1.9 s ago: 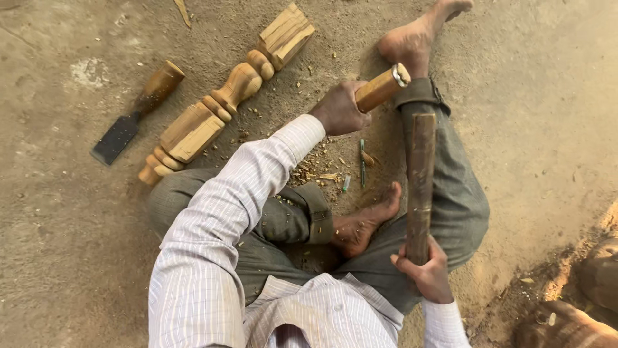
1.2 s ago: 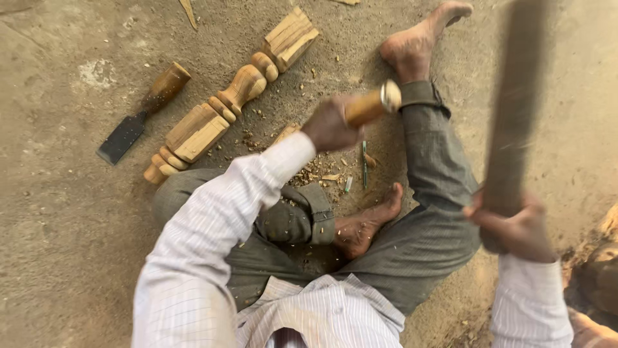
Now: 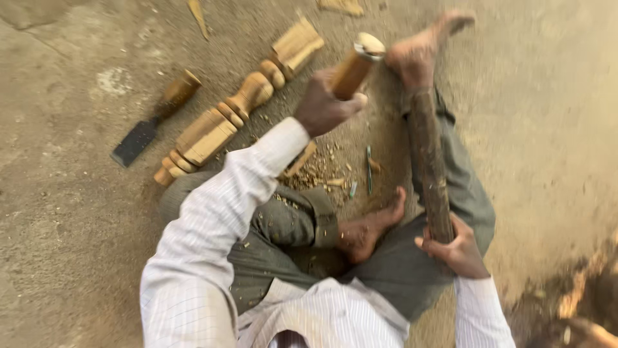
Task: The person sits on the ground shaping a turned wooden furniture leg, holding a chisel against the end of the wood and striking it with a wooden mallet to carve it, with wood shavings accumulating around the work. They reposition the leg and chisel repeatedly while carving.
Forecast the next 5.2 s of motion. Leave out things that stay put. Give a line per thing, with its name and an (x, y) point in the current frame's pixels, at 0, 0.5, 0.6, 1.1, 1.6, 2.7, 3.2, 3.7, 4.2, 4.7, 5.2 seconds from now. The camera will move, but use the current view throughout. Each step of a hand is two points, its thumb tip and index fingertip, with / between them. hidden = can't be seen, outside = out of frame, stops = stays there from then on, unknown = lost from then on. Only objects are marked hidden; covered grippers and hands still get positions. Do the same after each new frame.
wooden-handled chisel with metal ring: (350, 77) (317, 154) (316, 164) (319, 160) (324, 162) (342, 141) (347, 136) (376, 102) (370, 95) (369, 97) (355, 105)
dark wooden mallet stick: (431, 169) (431, 175) (439, 169) (406, 127) (383, 165) (420, 201) (418, 201) (419, 200) (550, 159) (489, 165) (447, 169)
left hand: (363, 99)/(355, 93) (333, 171)/(337, 149) (330, 178)/(334, 153) (336, 178)/(338, 155) (343, 175)/(347, 149) (359, 167)/(360, 136) (361, 159)/(364, 130) (367, 120)/(369, 110) (365, 118)/(368, 93) (366, 120)/(364, 104) (369, 125)/(371, 95)
right hand: (420, 241)/(429, 222) (410, 251)/(421, 229) (417, 253)/(429, 233) (451, 241)/(470, 224) (423, 261)/(444, 225) (403, 265)/(416, 253) (400, 264)/(415, 253) (402, 265)/(415, 254) (476, 212)/(484, 193) (446, 192)/(455, 181) (428, 237)/(436, 218)

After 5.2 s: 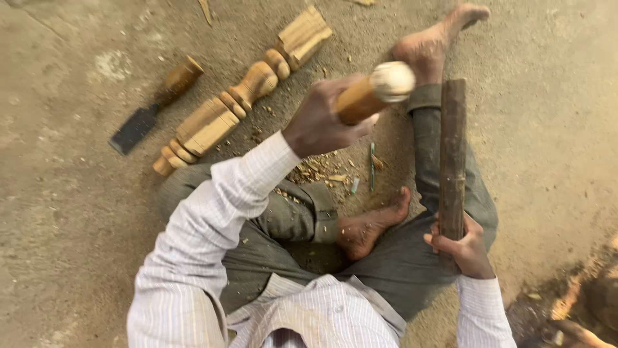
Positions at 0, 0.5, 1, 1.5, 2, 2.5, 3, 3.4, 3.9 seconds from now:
wooden-handled chisel with metal ring: (362, 100) (334, 153) (322, 156) (316, 150) (295, 118) (315, 152) (316, 144) (320, 142) (316, 149)
dark wooden mallet stick: (452, 169) (438, 171) (418, 171) (366, 146) (419, 188) (415, 184) (591, 208) (463, 113) (437, 125)
left hand: (376, 121)/(380, 90) (348, 177)/(350, 158) (332, 183)/(341, 158) (328, 174)/(334, 148) (328, 128)/(322, 122) (332, 172)/(334, 146) (330, 164)/(334, 140) (333, 164)/(338, 130) (330, 168)/(333, 140)
right hand: (429, 237)/(438, 219) (413, 245)/(423, 221) (437, 222)/(435, 203) (429, 229)/(435, 209) (390, 253)/(402, 237) (391, 254)/(402, 236) (479, 251)/(496, 223) (438, 229)/(459, 205) (419, 235)/(437, 211)

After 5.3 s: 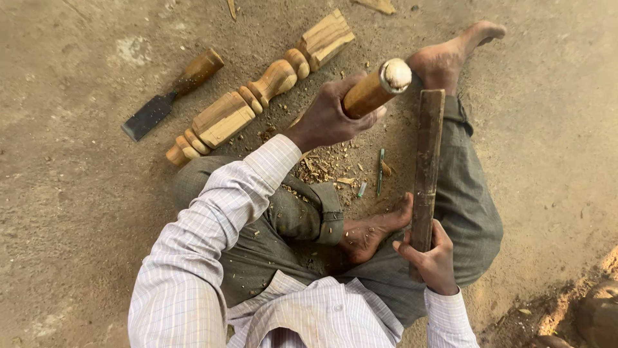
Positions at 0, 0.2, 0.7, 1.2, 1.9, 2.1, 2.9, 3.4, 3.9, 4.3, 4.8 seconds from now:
wooden-handled chisel with metal ring: (367, 95) (375, 111) (384, 87) (378, 86) (375, 87) (375, 90) (322, 149) (322, 156) (318, 153) (264, 184) (332, 151)
dark wooden mallet stick: (426, 179) (425, 175) (454, 156) (439, 107) (524, 88) (475, 108) (456, 136) (361, 132) (362, 164) (448, 187) (445, 162)
left hand: (381, 120)/(378, 97) (383, 130)/(384, 107) (390, 109)/(383, 92) (382, 109)/(377, 83) (377, 114)/(368, 91) (376, 112)/(364, 103) (339, 165)/(340, 145) (338, 170)/(338, 141) (351, 155)/(354, 130) (306, 177)/(299, 170) (344, 167)/(346, 143)
right hand: (399, 244)/(412, 230) (397, 241)/(410, 223) (417, 228)/(430, 209) (457, 186)/(461, 162) (469, 149)/(475, 144) (462, 187)/(479, 166) (427, 231)/(440, 205) (432, 221)/(445, 204) (426, 238)/(438, 211) (415, 262)/(434, 248) (411, 264)/(430, 241)

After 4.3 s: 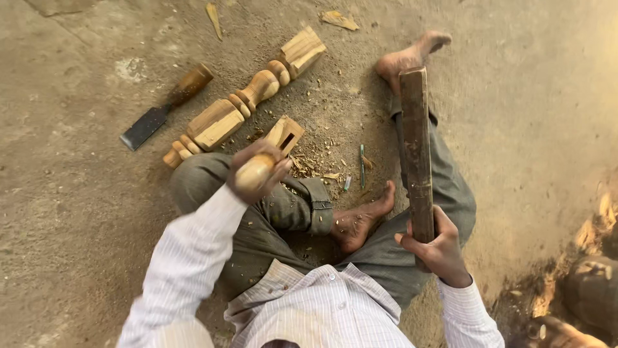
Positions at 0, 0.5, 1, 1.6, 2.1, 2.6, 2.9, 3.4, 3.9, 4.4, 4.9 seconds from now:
wooden-handled chisel with metal ring: (257, 170) (314, 138) (298, 153) (278, 171) (346, 80) (353, 88) (351, 87) (344, 90) (346, 100) (343, 83) (340, 82)
dark wooden mallet stick: (418, 164) (412, 140) (344, 149) (410, 186) (401, 187) (408, 162) (510, 97) (401, 104) (403, 159) (390, 163) (386, 163)
left hand: (294, 162)/(287, 155) (326, 152)/(326, 130) (326, 146)/(326, 130) (306, 168)/(294, 163) (353, 102)/(343, 83) (347, 110)/(347, 93) (345, 111)/(346, 90) (342, 114)/(342, 94) (338, 112)/(340, 100) (336, 111)/(335, 99) (336, 106)/(337, 94)
right hand: (399, 235)/(414, 220) (395, 234)/(409, 211) (409, 205)/(421, 181) (392, 248)/(404, 232) (387, 242)/(395, 226) (410, 206)/(405, 202) (455, 127)/(448, 137) (428, 165)/(423, 151) (402, 193)/(402, 193) (391, 195)/(390, 194) (386, 195)/(387, 195)

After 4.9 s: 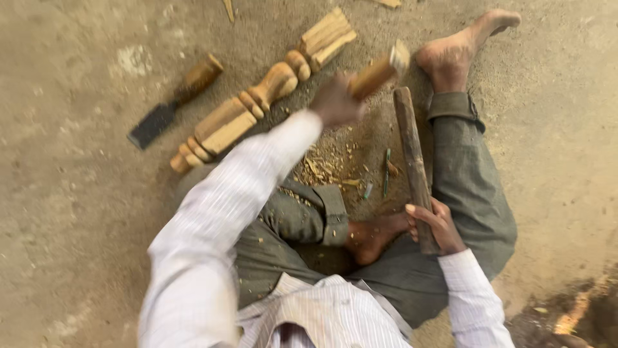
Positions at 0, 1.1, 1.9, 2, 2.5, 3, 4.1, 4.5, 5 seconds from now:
wooden-handled chisel with metal ring: (370, 79) (372, 74) (383, 75) (360, 91) (305, 126) (294, 144) (321, 146) (321, 136) (319, 140)
dark wooden mallet stick: (415, 171) (404, 173) (411, 146) (421, 138) (541, 140) (498, 144) (372, 133) (369, 135) (364, 138)
left hand: (363, 108)/(366, 92) (370, 99)/(376, 77) (374, 108)/(373, 96) (369, 109)/(369, 94) (336, 141)/(325, 114) (322, 157)/(311, 147) (336, 158)/(335, 132) (339, 155)/(337, 127) (336, 153)/(333, 122)
right hand: (412, 208)/(413, 206) (403, 206)/(405, 205) (443, 213)/(450, 181) (446, 216)/(447, 186) (476, 245)/(465, 207) (456, 260)/(439, 213) (430, 232)/(441, 207) (492, 253)/(495, 225) (418, 232)/(437, 211)

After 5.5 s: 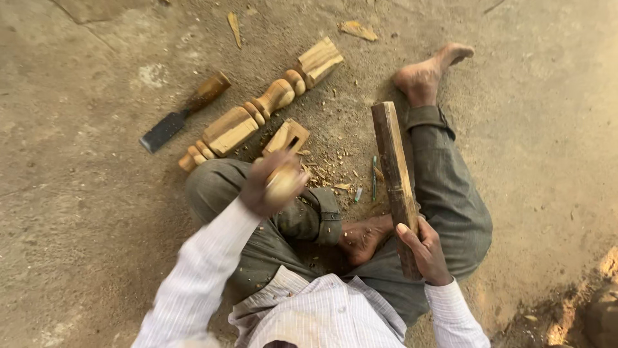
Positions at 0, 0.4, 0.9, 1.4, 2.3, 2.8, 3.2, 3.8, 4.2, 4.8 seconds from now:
wooden-handled chisel with metal ring: (283, 181) (280, 152) (356, 76) (351, 77) (354, 66) (351, 68) (354, 73) (337, 75) (324, 112) (350, 78)
dark wooden mallet stick: (398, 189) (393, 194) (390, 194) (391, 195) (383, 200) (380, 198) (372, 196) (371, 196) (371, 195) (377, 194)
left hand: (307, 172)/(301, 168) (315, 149)/(297, 135) (358, 91)/(352, 69) (357, 89)/(348, 71) (354, 76)/(345, 57) (352, 82)/(344, 66) (353, 90)/(344, 74) (355, 84)/(347, 60) (346, 112)/(338, 94) (352, 91)/(344, 73)
right hand: (403, 227)/(400, 224) (396, 225)/(393, 227) (394, 225)/(391, 228) (393, 226)/(390, 229) (389, 230)/(386, 228) (386, 229)/(383, 228) (380, 227)/(379, 229) (376, 225)/(375, 229) (377, 224)/(376, 227) (386, 221)/(382, 222)

